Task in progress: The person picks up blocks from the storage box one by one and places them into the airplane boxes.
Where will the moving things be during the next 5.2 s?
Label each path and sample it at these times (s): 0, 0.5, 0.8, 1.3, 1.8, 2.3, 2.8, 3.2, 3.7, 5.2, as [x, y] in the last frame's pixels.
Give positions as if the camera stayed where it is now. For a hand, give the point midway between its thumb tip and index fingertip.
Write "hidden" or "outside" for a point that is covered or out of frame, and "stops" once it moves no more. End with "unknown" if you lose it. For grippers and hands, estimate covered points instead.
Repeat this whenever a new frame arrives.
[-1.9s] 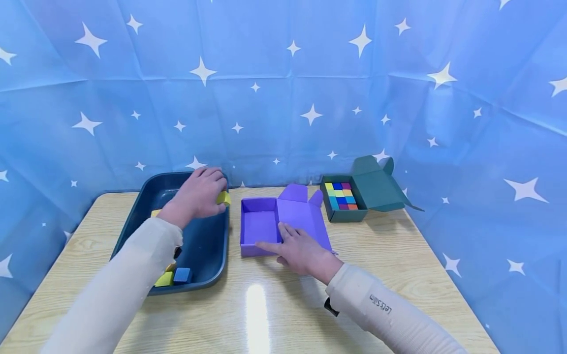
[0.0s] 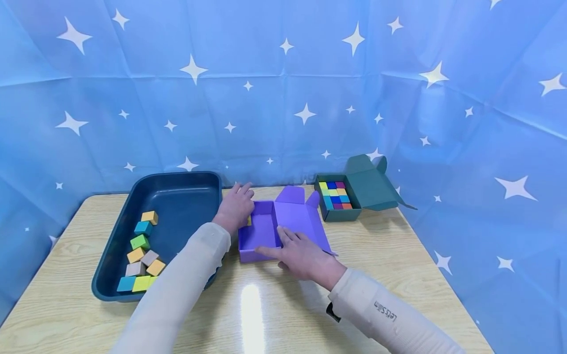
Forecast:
orange block: [150, 217] [150, 217] [150, 217] [150, 217] [153, 217] [153, 217] [156, 219] [161, 219] [177, 203] [258, 212]
left hand: [255, 214] [240, 203] [199, 196] [160, 211] [158, 213] [156, 215] [162, 217] [167, 219] [181, 205] [265, 214]

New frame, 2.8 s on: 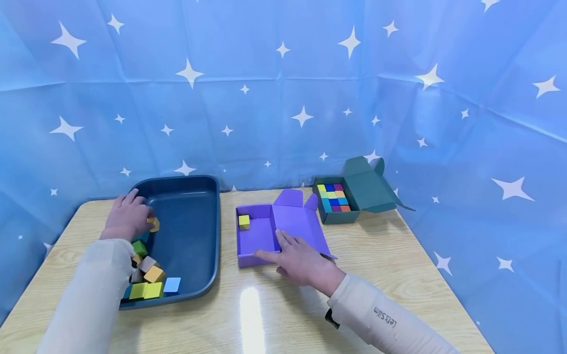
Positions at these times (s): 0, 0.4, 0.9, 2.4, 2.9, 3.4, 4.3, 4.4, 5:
orange block: [153, 224] [158, 224] [175, 208] [256, 216] [256, 221] stops
left hand: [160, 223] [164, 224] [179, 210] [264, 218] [262, 217] [256, 213] [155, 217] [152, 223] [147, 233]

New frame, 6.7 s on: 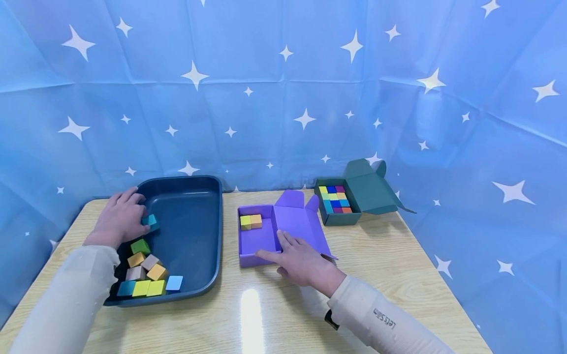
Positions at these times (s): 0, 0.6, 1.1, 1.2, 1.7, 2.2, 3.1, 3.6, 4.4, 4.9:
teal block: [151, 222] [204, 205] [242, 207] [248, 209] [265, 214] [267, 215] [269, 222] stops
left hand: [153, 226] [208, 208] [245, 208] [252, 210] [269, 215] [271, 215] [273, 213] [268, 211] [175, 216] [142, 241]

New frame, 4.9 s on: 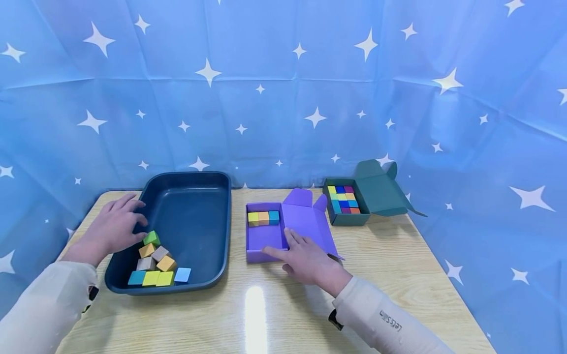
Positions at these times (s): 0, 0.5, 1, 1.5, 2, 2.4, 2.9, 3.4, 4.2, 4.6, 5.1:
green block: [152, 238] [153, 238] [152, 236] [153, 228] [185, 209] [231, 202] [254, 216] [255, 224] stops
left hand: [153, 233] [157, 240] [154, 240] [156, 231] [189, 210] [236, 203] [260, 217] [262, 222] [261, 219] [232, 209] [171, 217]

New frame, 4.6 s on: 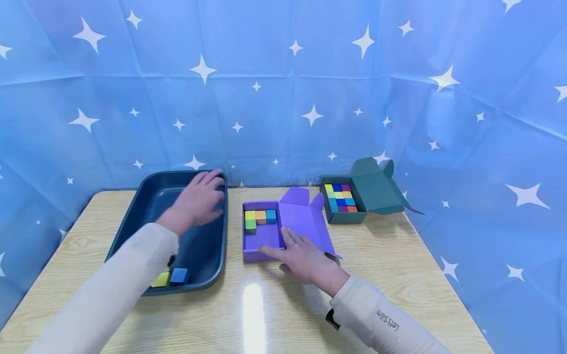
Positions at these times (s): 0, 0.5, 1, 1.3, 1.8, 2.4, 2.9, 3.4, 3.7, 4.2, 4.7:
orange block: [142, 251] [142, 251] [142, 251] [143, 249] [143, 248] [157, 224] [213, 212] [255, 212] [261, 219] [262, 225] [264, 227]
left hand: [228, 209] [167, 217] [147, 248] [147, 253] [148, 254] [161, 226] [219, 214] [262, 214] [270, 219] stops

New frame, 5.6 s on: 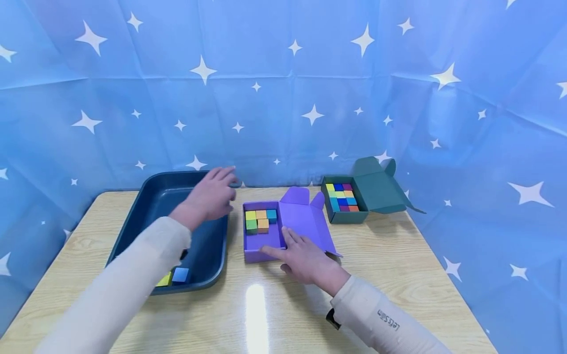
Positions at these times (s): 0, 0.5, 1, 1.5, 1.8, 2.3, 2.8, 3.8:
gray block: [157, 254] [157, 254] [157, 254] [160, 253] [160, 252] [159, 249] [158, 247] [249, 209]
left hand: [239, 206] [182, 218] [159, 248] [163, 255] [163, 255] [162, 252] [160, 252] [255, 213]

